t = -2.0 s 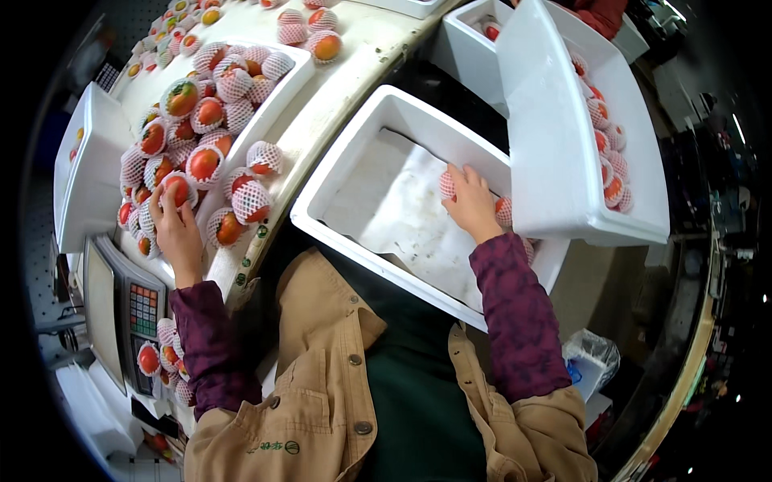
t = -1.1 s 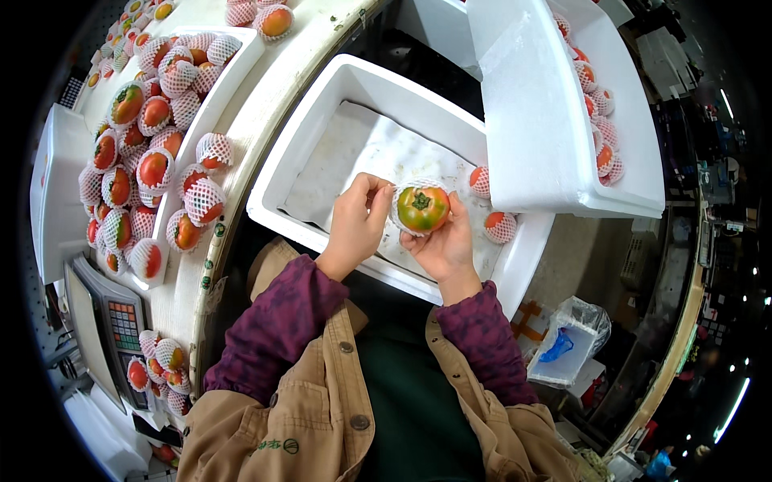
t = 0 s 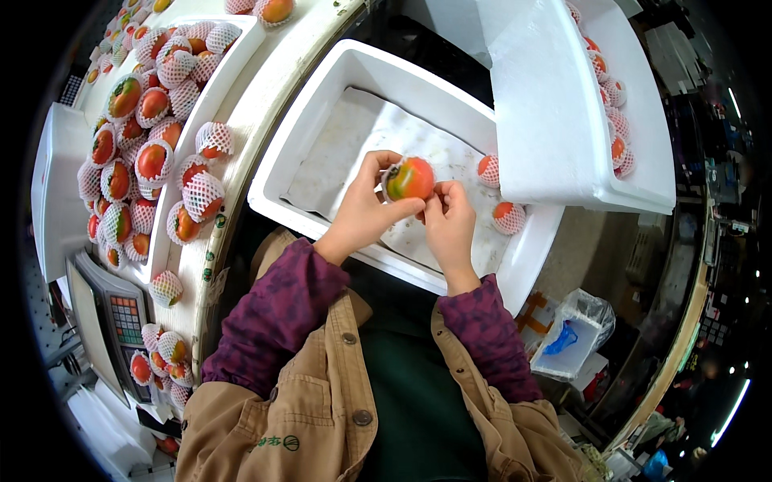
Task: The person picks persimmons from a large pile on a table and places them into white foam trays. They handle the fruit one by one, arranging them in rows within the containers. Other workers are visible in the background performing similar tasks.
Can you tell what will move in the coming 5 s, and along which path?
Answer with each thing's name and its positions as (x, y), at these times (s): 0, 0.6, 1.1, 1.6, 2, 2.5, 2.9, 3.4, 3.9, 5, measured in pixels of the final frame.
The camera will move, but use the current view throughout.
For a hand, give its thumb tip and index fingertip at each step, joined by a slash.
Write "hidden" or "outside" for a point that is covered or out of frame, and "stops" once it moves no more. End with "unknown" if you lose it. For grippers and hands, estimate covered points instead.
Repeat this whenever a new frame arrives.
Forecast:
netted green-orange persimmon: (409, 181) (404, 178) (344, 138) (239, 111) stops
netted orange persimmon: (490, 170) (490, 170) (491, 167) (472, 182) (420, 188) (415, 192) (416, 190) (419, 193) (415, 191) (128, 333)
netted green-topped persimmon: (508, 217) (508, 217) (508, 217) (508, 217) (508, 217) (508, 217) (508, 217) (508, 217) (508, 217) (501, 231)
left hand: (417, 196)/(400, 160) (390, 170)/(395, 154) (352, 153)/(343, 111) (339, 139)/(335, 106) (408, 187)/(406, 168) (381, 164)/(387, 172) (385, 168)/(390, 174) (396, 174)/(395, 173) (414, 198)/(401, 166) (144, 319)/(120, 311)
right hand: (429, 191)/(428, 192) (428, 195)/(427, 195) (466, 187)/(481, 156) (463, 182)/(477, 163) (420, 199)/(434, 161) (439, 199)/(427, 168) (446, 197)/(427, 169) (445, 196)/(430, 168) (439, 193)/(431, 165) (504, 238)/(502, 217)

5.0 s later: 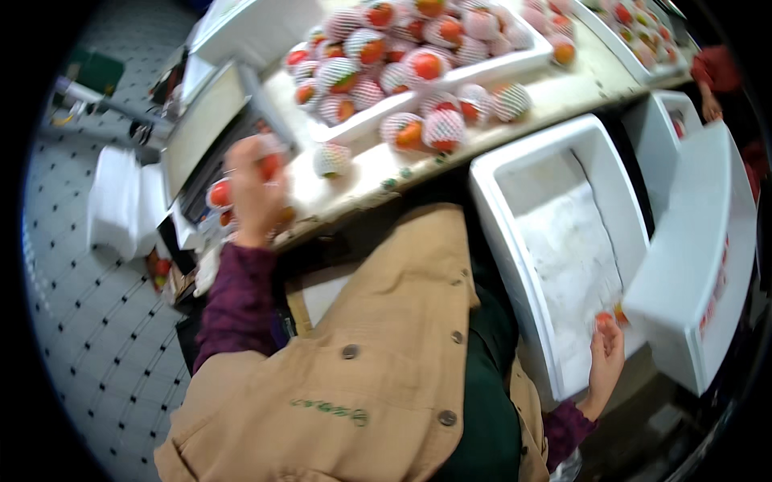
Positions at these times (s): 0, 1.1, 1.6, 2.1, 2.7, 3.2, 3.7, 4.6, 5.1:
netted green-topped persimmon: (604, 323) (602, 262) (589, 253) (589, 254) (593, 255) (579, 246) (467, 76) (454, 76) (454, 76)
netted green-orange persimmon: (621, 312) hidden hidden hidden hidden hidden hidden (586, 253) (572, 259)
left hand: (278, 168)/(266, 140) (590, 262)/(593, 246) (576, 216)/(576, 222) (580, 228)/(578, 229) (588, 254)/(597, 240) (584, 245)/(584, 232) (476, 94)/(484, 63) (587, 257)/(593, 234) (573, 229)/(569, 230)
right hand: (597, 332)/(604, 317) (581, 274)/(607, 262) (590, 272)/(590, 253) (595, 271)/(582, 254) (589, 266)/(590, 265) (584, 274)/(583, 273) (599, 317)/(619, 306) (601, 264)/(597, 259) (588, 261)/(583, 250)

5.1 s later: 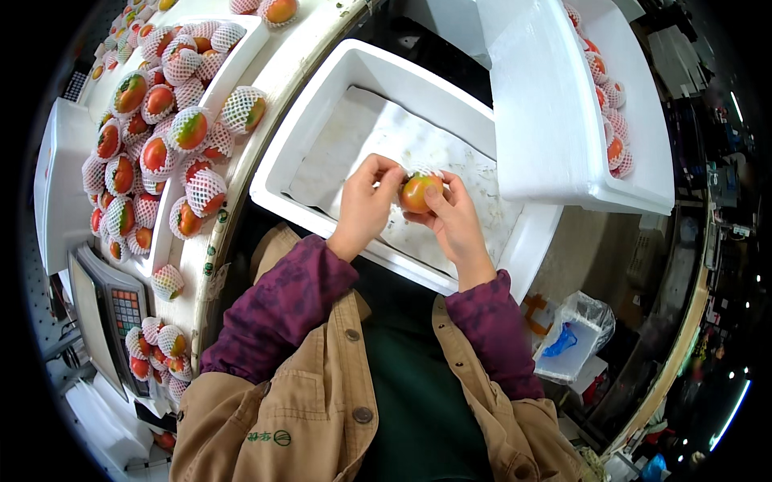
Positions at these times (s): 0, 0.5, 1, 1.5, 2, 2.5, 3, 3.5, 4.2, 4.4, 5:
netted green-orange persimmon: (420, 192) (427, 193) (442, 208) (435, 211) (429, 210) (424, 204) (426, 200) (412, 197) (413, 182) (406, 178) (266, 6)
left hand: (396, 167)/(395, 168) (386, 160)/(390, 161) (398, 179)/(400, 172) (393, 174)/(398, 176) (402, 183)/(400, 175) (419, 209)/(414, 169) (417, 200)/(418, 166) (397, 174)/(400, 165) (408, 184)/(406, 160) (405, 180)/(403, 160) (256, 15)/(263, 10)
right hand: (434, 186)/(427, 175) (450, 207)/(434, 165) (476, 223)/(442, 171) (461, 229)/(442, 175) (452, 226)/(437, 176) (448, 218)/(430, 172) (454, 211)/(432, 170) (403, 219)/(423, 173) (446, 181)/(438, 193) (445, 183)/(438, 196) (471, 227)/(490, 210)

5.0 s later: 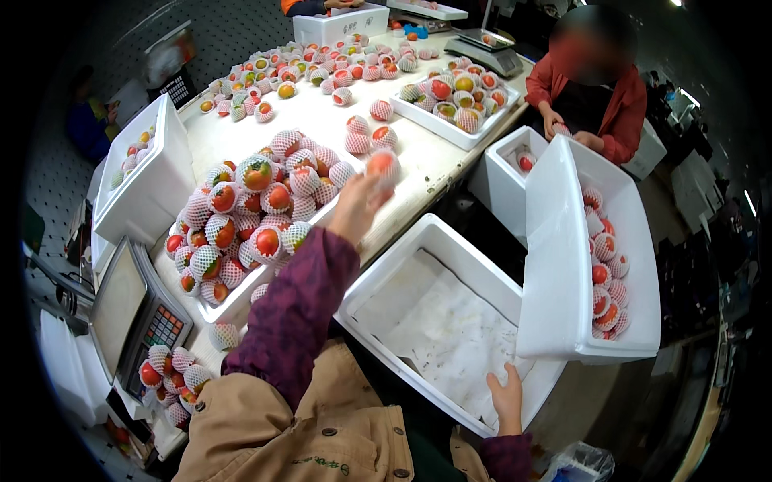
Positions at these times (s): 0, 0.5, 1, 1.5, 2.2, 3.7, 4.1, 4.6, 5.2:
white paper liner sheet: (444, 337) (444, 337) (444, 337) (444, 337) (456, 337) (578, 400) outside outside outside
left hand: (376, 173)/(378, 166) (436, 367)/(441, 357) (436, 362)/(440, 350) (434, 363)/(437, 350) (433, 361)/(434, 349) (399, 382)/(408, 377) (434, 368)/(441, 361) (429, 368)/(433, 362) (394, 355)/(398, 351)
right hand: (488, 376)/(506, 365) (502, 367)/(529, 360) (499, 357)/(520, 354) (496, 350)/(518, 350) (497, 349)/(516, 344) (671, 401)/(668, 389) outside outside (522, 412)/(527, 414)

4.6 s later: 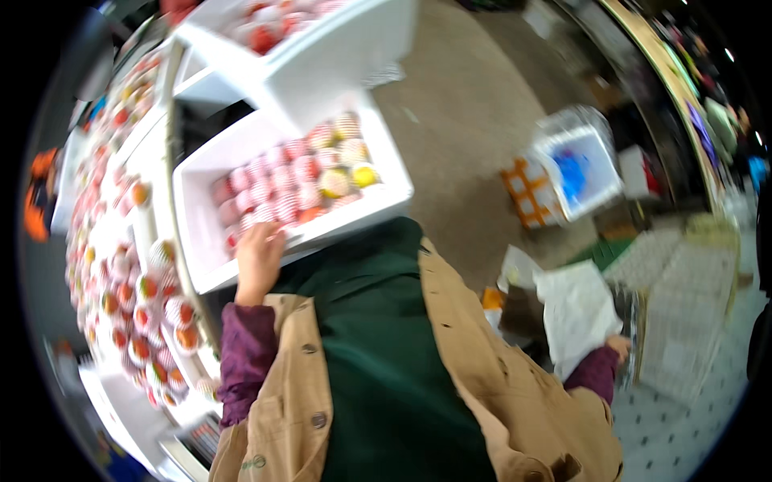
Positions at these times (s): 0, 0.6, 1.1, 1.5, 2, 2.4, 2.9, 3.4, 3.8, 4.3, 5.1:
white paper liner sheet: (577, 313) (466, 253) (466, 253) hidden hidden hidden hidden hidden hidden hidden hidden
netted red persimmon: (305, 170) (305, 170) (305, 170) (306, 172) (258, 195) (262, 201) (264, 213) (263, 203) (263, 200) (254, 37) hidden
left hand: (279, 235)/(275, 229) (250, 262)/(246, 258) (235, 231)/(231, 226) (246, 218)/(244, 215) (271, 204)/(240, 187) (247, 204)/(242, 202) (241, 205)/(249, 203) (242, 205)/(247, 206) (249, 206)/(248, 209) (216, 222)/(218, 212) (211, 222)/(214, 216)
right hand: (619, 332)/(623, 339) (371, 160)/(378, 156) (317, 171)/(316, 161) (303, 184)/(302, 159) (270, 175)/(268, 183) (266, 194)/(266, 193) (269, 204)/(269, 198) (271, 182)/(266, 197) (270, 202)/(274, 191) (253, 68)/(259, 23) (299, 211)/(282, 204)

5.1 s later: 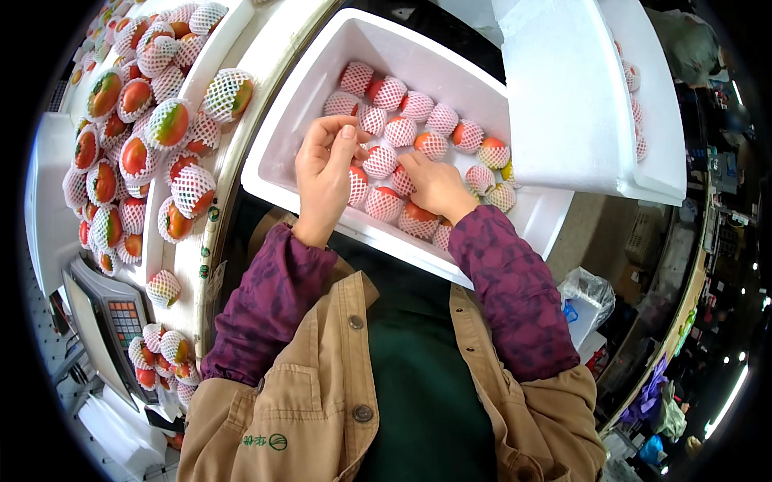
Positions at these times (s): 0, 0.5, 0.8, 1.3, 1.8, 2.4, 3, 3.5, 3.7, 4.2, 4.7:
netted red-orange persimmon: (405, 178) (436, 178) (426, 189) (444, 182) (430, 176) (405, 155) (300, 123) (137, 157) stops
netted red persimmon: (380, 160) (380, 160) (380, 160) (380, 160) (380, 160) (380, 160) (380, 160) (380, 160) (382, 162) (399, 146) (408, 163)
left hand: (351, 130)/(357, 122) (441, 201)/(428, 161) (397, 162)/(394, 160) (407, 166)/(403, 160) (409, 173)/(403, 159) (386, 132)/(404, 135) (309, 145)/(286, 102) (138, 147)/(121, 132) (288, 137)/(282, 110) (396, 147)/(389, 124) (376, 134)/(378, 137)
right hand: (416, 186)/(409, 163) (466, 174)/(437, 158) (464, 179)/(425, 168) (477, 172)/(445, 162) (455, 180)/(443, 153) (434, 176)/(433, 171) (455, 169)/(449, 172) (422, 175)/(421, 171) (384, 173)/(392, 152) (404, 171)/(415, 122) (430, 174)/(422, 146)

